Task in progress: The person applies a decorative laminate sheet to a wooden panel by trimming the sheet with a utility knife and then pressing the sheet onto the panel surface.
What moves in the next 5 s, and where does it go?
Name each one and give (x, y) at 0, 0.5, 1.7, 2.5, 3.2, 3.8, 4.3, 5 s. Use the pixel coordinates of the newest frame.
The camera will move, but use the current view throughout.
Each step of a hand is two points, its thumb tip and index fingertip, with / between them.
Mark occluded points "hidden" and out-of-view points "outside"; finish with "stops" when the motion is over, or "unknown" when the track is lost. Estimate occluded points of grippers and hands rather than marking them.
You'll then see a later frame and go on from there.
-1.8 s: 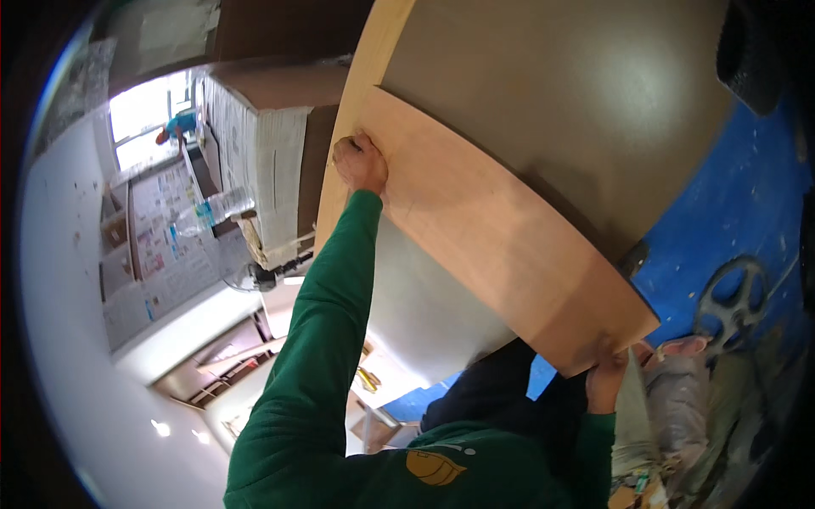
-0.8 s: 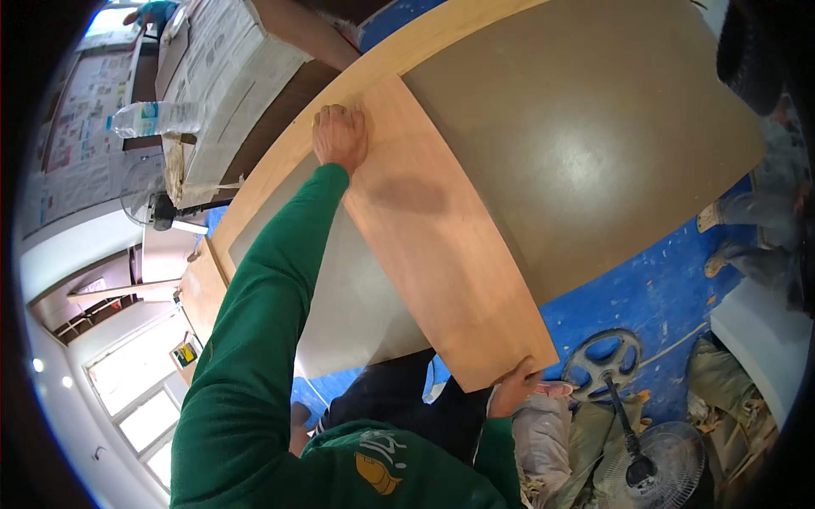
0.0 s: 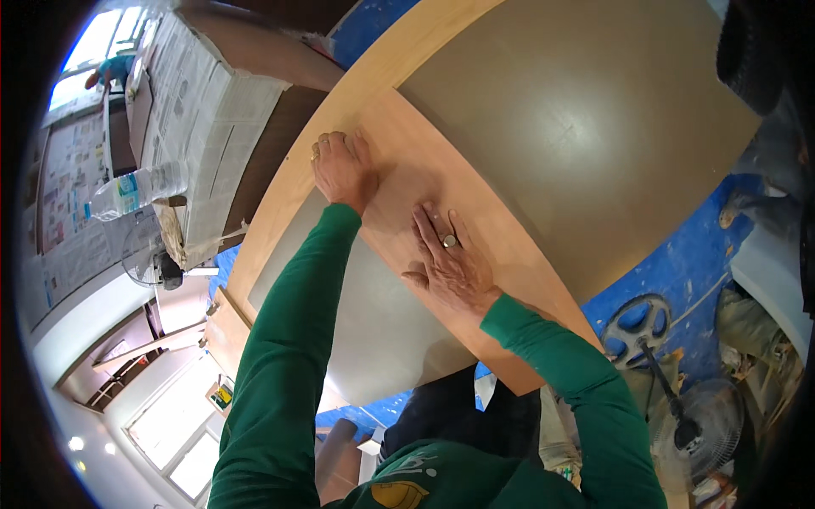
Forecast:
light wooden panel: (448, 242) (459, 248) (478, 278) (472, 268) stops
left hand: (357, 132)/(346, 140) (363, 134)/(348, 141) (343, 120)/(326, 130) stops
right hand: (406, 276)/(412, 221) (409, 255)/(420, 208) (595, 310)/(582, 325) (566, 322)/(579, 301) stops

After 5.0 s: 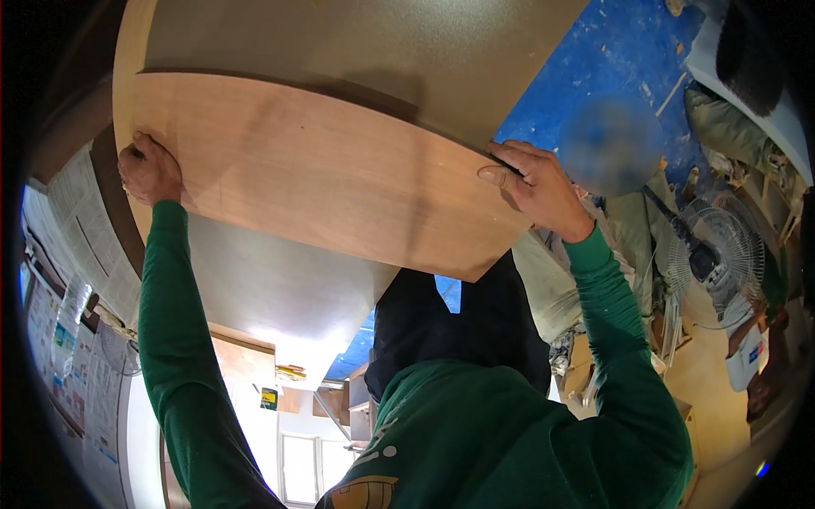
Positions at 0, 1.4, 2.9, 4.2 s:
light wooden panel: (322, 168) (323, 164) (318, 157) (266, 160)
left hand: (140, 130)/(140, 147) (141, 129)/(146, 145) (150, 130)/(149, 140) (211, 106)/(177, 102)
right hand: (485, 174)/(490, 149) (487, 172)/(490, 149) (271, 191)/(253, 154) (192, 118)/(198, 74)

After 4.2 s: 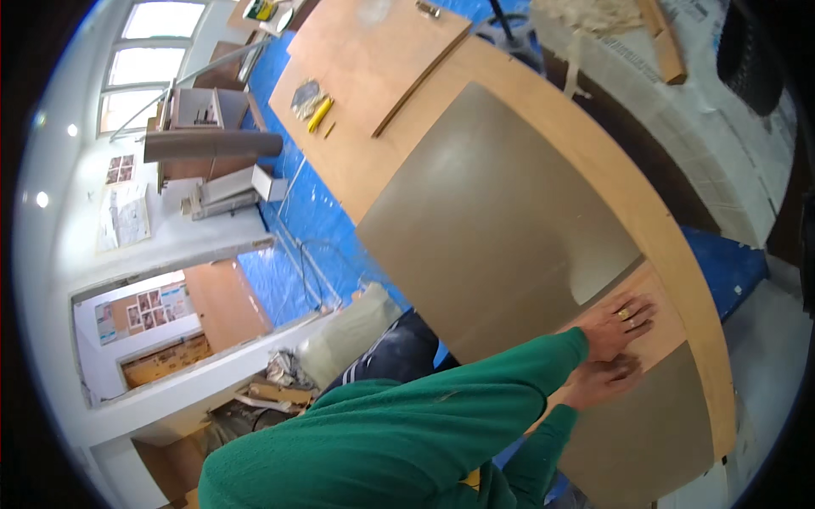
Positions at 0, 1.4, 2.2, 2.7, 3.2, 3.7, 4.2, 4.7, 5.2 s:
yellow utility knife: (320, 113) (288, 152) (560, 387) (564, 430) (664, 343) (669, 337) (670, 333) (634, 364) (606, 385)
left hand: (629, 348)/(653, 322) (287, 169)/(284, 168) (524, 388)/(539, 374) (615, 346)/(637, 315) (603, 342)/(632, 314) (601, 346)/(632, 315) (602, 344)/(634, 316) (611, 345)/(637, 318) (614, 344)/(637, 311)
right hand: (632, 362)/(645, 357) (595, 349)/(618, 356) (553, 382)/(548, 372) (551, 425)/(563, 422) (652, 349)/(661, 345) (650, 346)/(666, 340) (646, 341)/(666, 340) (615, 372)/(629, 366) (590, 393)/(600, 385)

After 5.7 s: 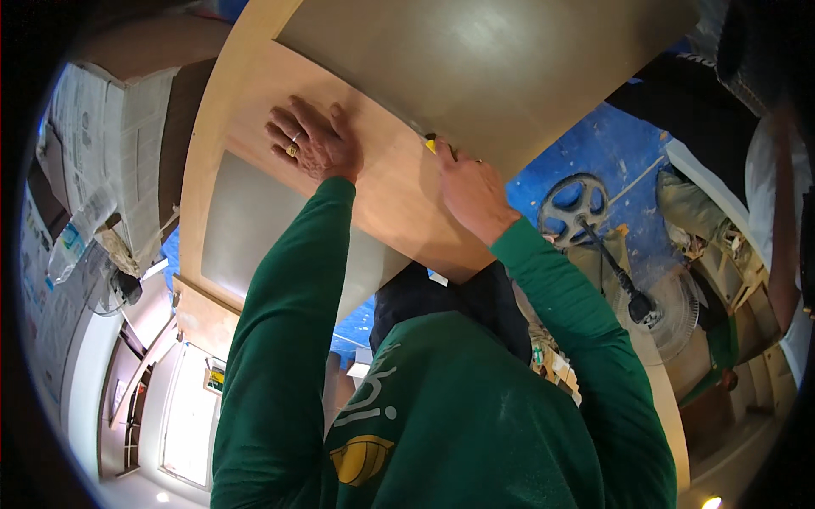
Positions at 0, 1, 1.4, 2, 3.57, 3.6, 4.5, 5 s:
yellow utility knife: (432, 145) (491, 198) (534, 234) (312, 45) (342, 76) (348, 79) (459, 168) (497, 204)
right hand: (452, 174)/(444, 139) (509, 231)/(503, 194) (538, 256)/(540, 224) (323, 63)/(321, 37) (360, 102)/(360, 73) (364, 105)/(365, 76) (475, 196)/(471, 172) (512, 230)/(509, 203)

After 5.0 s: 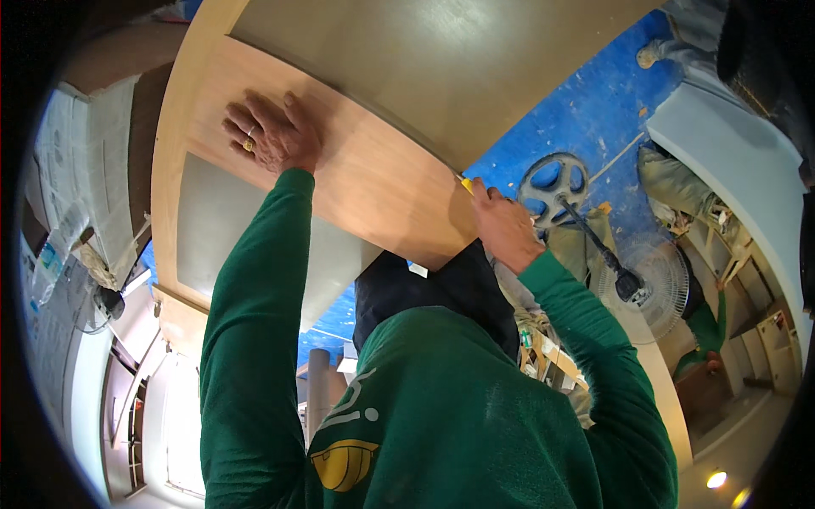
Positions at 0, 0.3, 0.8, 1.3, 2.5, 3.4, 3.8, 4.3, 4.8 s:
yellow utility knife: (467, 185) (520, 222) (285, 44) (257, 41) (274, 51) (363, 104) (421, 145) (466, 183) (494, 182)
right hand: (486, 211)/(481, 183) (525, 239)/(525, 216) (295, 63)/(288, 25) (268, 55)/(269, 28) (289, 69)/(295, 59) (378, 123)/(385, 115) (429, 160)/(440, 159) (476, 199)/(480, 195) (491, 195)/(505, 193)

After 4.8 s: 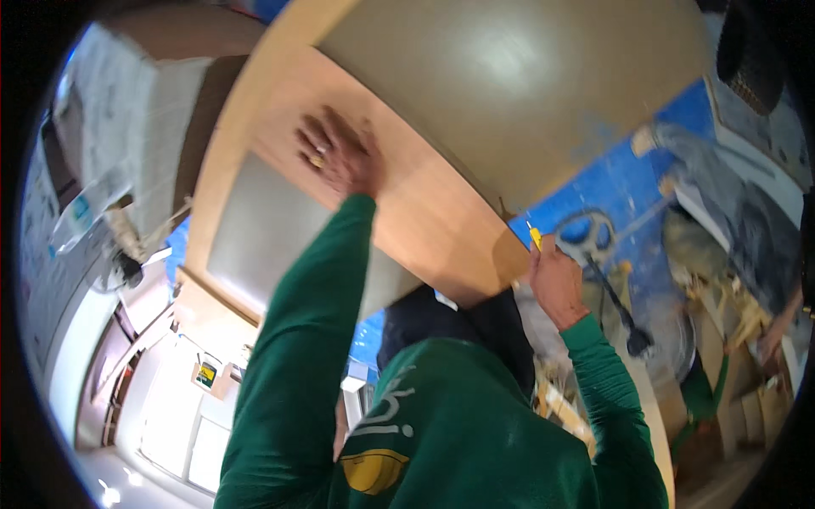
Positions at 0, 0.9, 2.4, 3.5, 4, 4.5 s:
yellow utility knife: (536, 237) (339, 56) (478, 190) (508, 196) (341, 57) (335, 53)
right hand: (532, 248)/(544, 248) (352, 70)/(361, 67) (483, 205)/(493, 204) (505, 209)/(516, 209) (351, 74)/(364, 71) (345, 73)/(352, 67)

